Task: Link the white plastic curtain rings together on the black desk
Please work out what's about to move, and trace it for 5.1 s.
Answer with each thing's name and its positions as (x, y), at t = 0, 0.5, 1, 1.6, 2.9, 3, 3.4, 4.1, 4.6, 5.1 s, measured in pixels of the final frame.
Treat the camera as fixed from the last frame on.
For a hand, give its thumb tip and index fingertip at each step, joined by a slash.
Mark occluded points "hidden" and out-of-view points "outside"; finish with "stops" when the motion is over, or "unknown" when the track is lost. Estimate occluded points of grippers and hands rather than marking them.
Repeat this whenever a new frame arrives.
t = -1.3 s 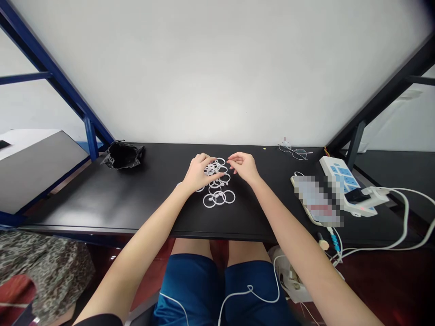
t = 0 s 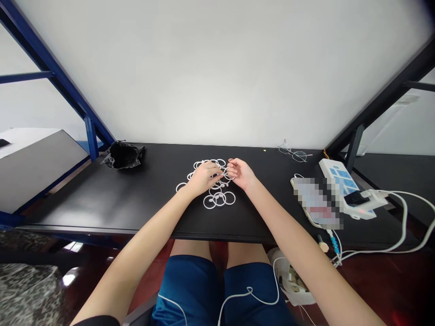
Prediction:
pile of white curtain rings: (212, 183) (212, 183) (212, 183) (212, 183) (213, 181) (213, 181) (214, 181) (215, 181) (207, 178) (207, 173)
left hand: (224, 176)/(224, 176) (224, 175)/(223, 176) (226, 177)/(227, 177) (224, 176)/(224, 175) (210, 175)/(212, 167) (210, 175)/(211, 168) (210, 173)/(212, 171) (201, 164)/(205, 165) (187, 149)/(192, 151) (201, 159)/(201, 157)
right hand: (230, 162)/(232, 159) (230, 162)/(232, 159) (230, 164)/(233, 160) (229, 163)/(230, 161) (212, 179)/(211, 167) (212, 179)/(211, 168) (217, 172)/(215, 171) (231, 167)/(226, 164) (211, 187)/(214, 164) (204, 189)/(209, 168)

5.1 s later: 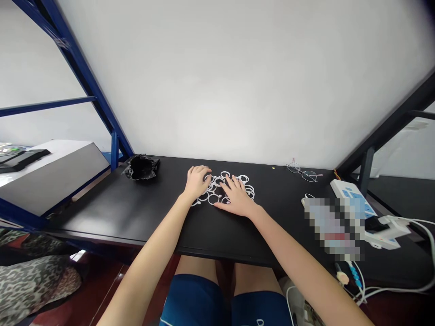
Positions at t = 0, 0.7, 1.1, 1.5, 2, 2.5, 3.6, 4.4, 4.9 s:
pile of white curtain rings: (220, 189) (235, 183) (240, 180) (238, 178) stops
small bunch of white curtain rings: hidden hidden hidden (199, 187) (199, 186) (219, 187) (231, 180) (232, 180) (228, 181)
left hand: (212, 175)/(212, 172) (225, 183)/(226, 176) (228, 176)/(230, 171) (217, 161)/(219, 158) (198, 184)/(199, 180) (219, 185)/(218, 186) (223, 181)/(224, 180) (219, 180)/(221, 180) (228, 185)/(231, 185)
right hand: (214, 205)/(219, 184) (234, 183)/(233, 181) (241, 180)/(238, 180) (242, 176)/(240, 178) (247, 171)/(243, 173) (219, 188)/(221, 189) (233, 175)/(231, 180) stops

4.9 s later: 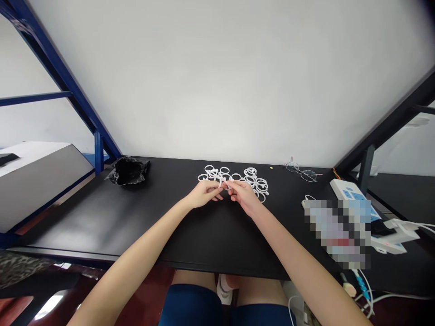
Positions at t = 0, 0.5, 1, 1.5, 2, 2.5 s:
small bunch of white curtain rings: (224, 185) (222, 185) (224, 187) (226, 187) (221, 189) (220, 195)
left hand: (224, 189)/(228, 189) (227, 188)/(229, 188) (227, 189)/(228, 188) (227, 194)/(229, 193) (225, 190)/(227, 196) (220, 198)/(217, 210)
right hand: (227, 180)/(224, 184) (225, 183)/(225, 185) (225, 183)/(226, 185) (227, 182)/(228, 183) (226, 190)/(224, 185) (218, 201)/(220, 198)

